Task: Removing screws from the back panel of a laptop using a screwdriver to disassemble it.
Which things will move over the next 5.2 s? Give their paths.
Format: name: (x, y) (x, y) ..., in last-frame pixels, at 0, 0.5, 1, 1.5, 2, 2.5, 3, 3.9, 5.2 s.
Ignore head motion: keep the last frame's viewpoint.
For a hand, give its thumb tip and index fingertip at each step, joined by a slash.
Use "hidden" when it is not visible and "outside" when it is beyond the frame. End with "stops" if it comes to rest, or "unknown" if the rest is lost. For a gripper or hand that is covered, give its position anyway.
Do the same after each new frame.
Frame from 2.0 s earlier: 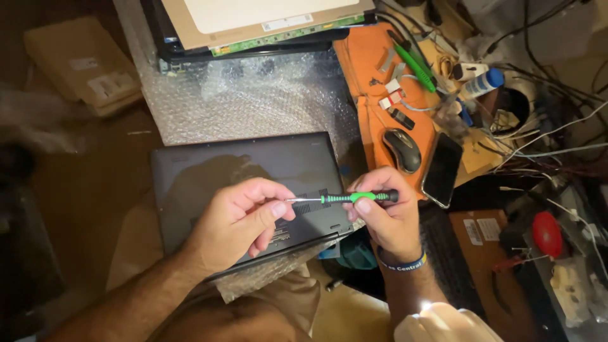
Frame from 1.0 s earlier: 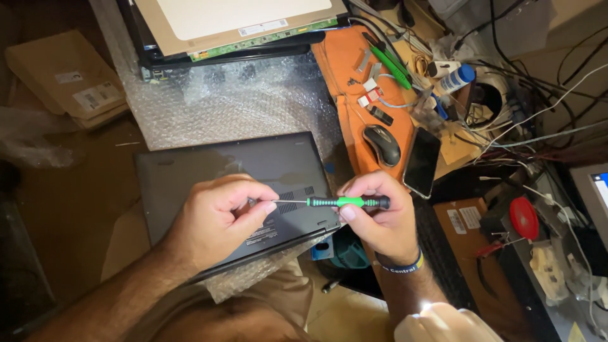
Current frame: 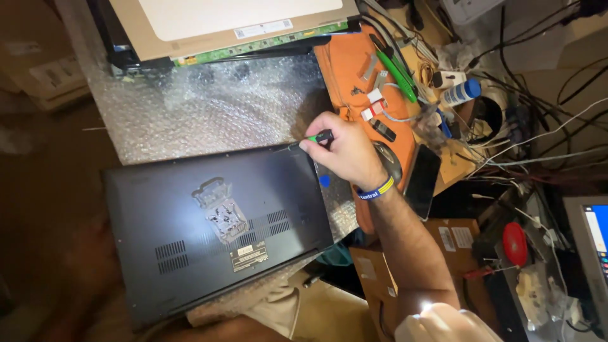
green and black precision screwdriver: (313, 140) (306, 132) (303, 131) (297, 131) (284, 132) (285, 134) (286, 134) (288, 138) (276, 241)
left hand: (121, 241)/(113, 223) (116, 242)/(111, 225) (120, 243)/(116, 231) (120, 242)/(114, 231) (123, 239)/(116, 220) (125, 241)/(118, 220) (126, 245)/(120, 222) (122, 244)/(120, 227) (230, 249)/(221, 233)
right hand: (304, 144)/(310, 138) (298, 136)/(304, 130) (294, 135)/(301, 129) (281, 131)/(302, 127) (272, 125)/(302, 128) (273, 131)/(303, 134) (269, 135)/(295, 134) (282, 143)/(294, 130) (282, 247)/(284, 239)

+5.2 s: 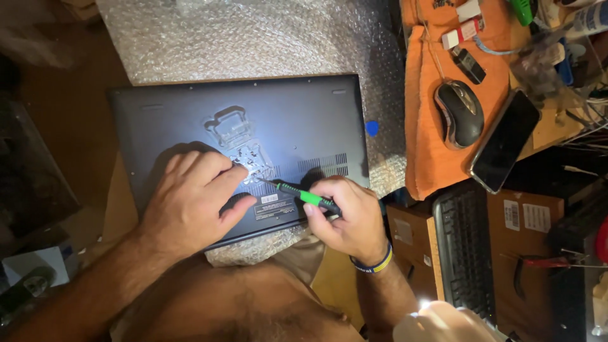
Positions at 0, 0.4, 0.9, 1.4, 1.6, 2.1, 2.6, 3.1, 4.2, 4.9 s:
green and black precision screwdriver: (304, 196) (309, 197) (314, 193) (333, 214) (333, 213) (343, 217) (351, 221) (424, 162) (395, 62) (384, 60)
left hand: (251, 196)/(241, 178) (244, 193)/(238, 180) (253, 175)/(251, 177) (262, 198)/(252, 198) (268, 200)/(259, 201) (274, 203)/(264, 202) (282, 214)/(271, 208) (258, 243)/(247, 175) (190, 231)/(185, 179) (227, 206)/(220, 181)
right hand: (309, 204)/(314, 194) (315, 204)/(319, 196) (320, 204)/(326, 193) (337, 221)/(340, 210) (337, 219)/(340, 209) (350, 223)/(351, 211) (359, 230)/(355, 214) (426, 170)/(434, 160) (397, 66)/(406, 56) (370, 57)/(402, 49)

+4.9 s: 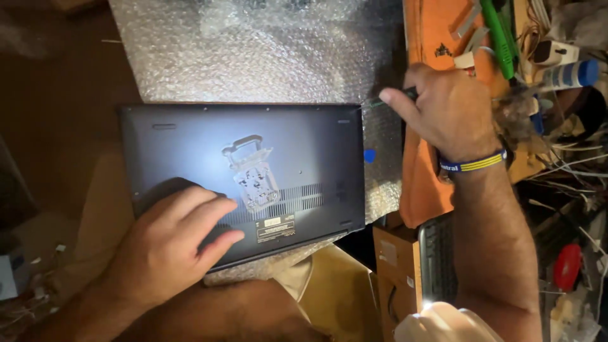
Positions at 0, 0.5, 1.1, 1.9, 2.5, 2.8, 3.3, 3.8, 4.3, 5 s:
green and black precision screwdriver: (393, 98) (395, 97) (398, 98) (392, 97) (399, 97) (395, 92) (396, 92) (398, 96) (412, 180) (390, 234)
left hand: (239, 231)/(233, 206) (264, 231)/(248, 193) (268, 243)/(256, 221) (250, 233)/(237, 215) (250, 229)/(238, 211) (250, 229)/(238, 209) (252, 230)/(240, 208) (250, 231)/(236, 209) (255, 222)/(254, 194) (246, 214)/(257, 200)
right hand: (382, 95)/(409, 89) (384, 98)/(417, 92) (391, 99)/(413, 85) (384, 93)/(408, 89) (392, 95)/(418, 91) (386, 94)/(407, 88) (384, 94)/(406, 85) (389, 93)/(415, 85) (408, 188)/(429, 174) (388, 238)/(404, 231)

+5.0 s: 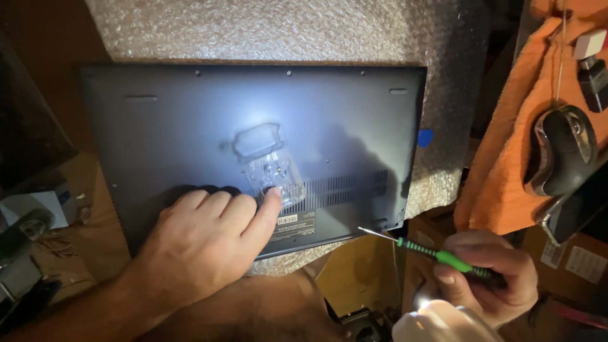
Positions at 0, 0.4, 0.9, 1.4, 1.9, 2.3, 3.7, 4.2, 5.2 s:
green and black precision screwdriver: (445, 257) (440, 259) (384, 243) (346, 213) (342, 209) (357, 219) (351, 283) (373, 266) (87, 56)
left hand: (258, 215)/(273, 195) (269, 229)/(250, 209) (274, 231)/(254, 206) (250, 229)/(229, 211) (256, 228)/(236, 208) (276, 203)/(263, 199) (247, 267)/(239, 275) (202, 290)/(205, 298) (101, 77)/(116, 104)
right hand: (441, 264)/(466, 257) (440, 271)/(460, 257) (382, 251)/(404, 238) (342, 221)/(363, 207) (337, 218)/(358, 204) (354, 228)/(376, 215) (359, 287)/(379, 270) (390, 226)/(378, 248) (99, 74)/(85, 34)

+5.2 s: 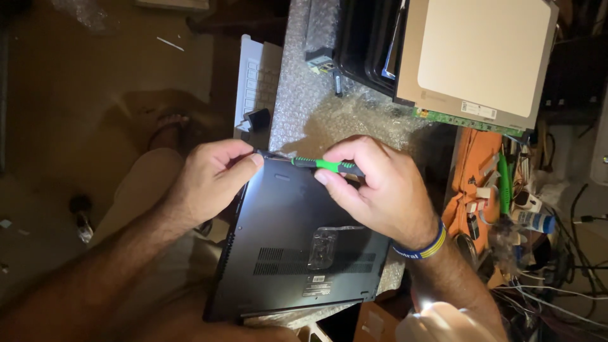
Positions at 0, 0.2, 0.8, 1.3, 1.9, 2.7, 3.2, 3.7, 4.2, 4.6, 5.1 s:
green and black precision screwdriver: (322, 164) (321, 164) (310, 156) (315, 149) (316, 156) (307, 156) (303, 151) (300, 154) (427, 226) (480, 317) (341, 263)
left hand: (259, 158)/(254, 174) (258, 158)/(250, 176) (258, 156)/(250, 174) (257, 155)/(253, 173) (257, 155)/(253, 172) (257, 155)/(241, 178) (258, 156)/(236, 179) (259, 154)/(249, 175) (256, 151)/(245, 165) (297, 184)/(303, 171) (333, 232)/(332, 227)
right hand: (321, 173)/(331, 158) (320, 172)/(331, 158) (302, 164)/(327, 151) (289, 157)/(327, 140) (287, 163)/(327, 143) (289, 160)/(328, 146) (285, 159)/(317, 137) (284, 158)/(314, 137) (421, 235)/(435, 225) (502, 333)/(488, 317) (323, 272)/(341, 247)

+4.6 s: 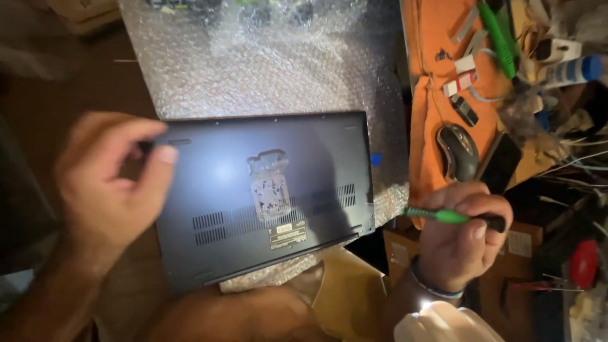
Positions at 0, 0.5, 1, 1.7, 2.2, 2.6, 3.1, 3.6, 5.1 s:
green and black precision screwdriver: (447, 217) (302, 207) (342, 263) (351, 282) (350, 285) (320, 296) (342, 299) (348, 292) (357, 295)
clear plastic screw case: (271, 191) (272, 190) (284, 228) (283, 246) (289, 254) (293, 248) (288, 257) (291, 267) (302, 268)
left hand: (164, 145)/(161, 129) (262, 179)/(257, 174) (259, 225)/(262, 224) (262, 259)/(260, 252) (270, 273)/(267, 260) (281, 271)/(277, 263) (275, 262)/(271, 254) (280, 273)/(282, 260) (298, 323)/(297, 251)
right hand: (471, 226)/(461, 213) (281, 222)/(297, 191) (304, 263)/(318, 239) (305, 282)/(319, 260) (307, 282)/(320, 260) (303, 287)/(294, 262) (304, 296)/(328, 257) (309, 298)/(336, 233) (318, 303)/(320, 276)

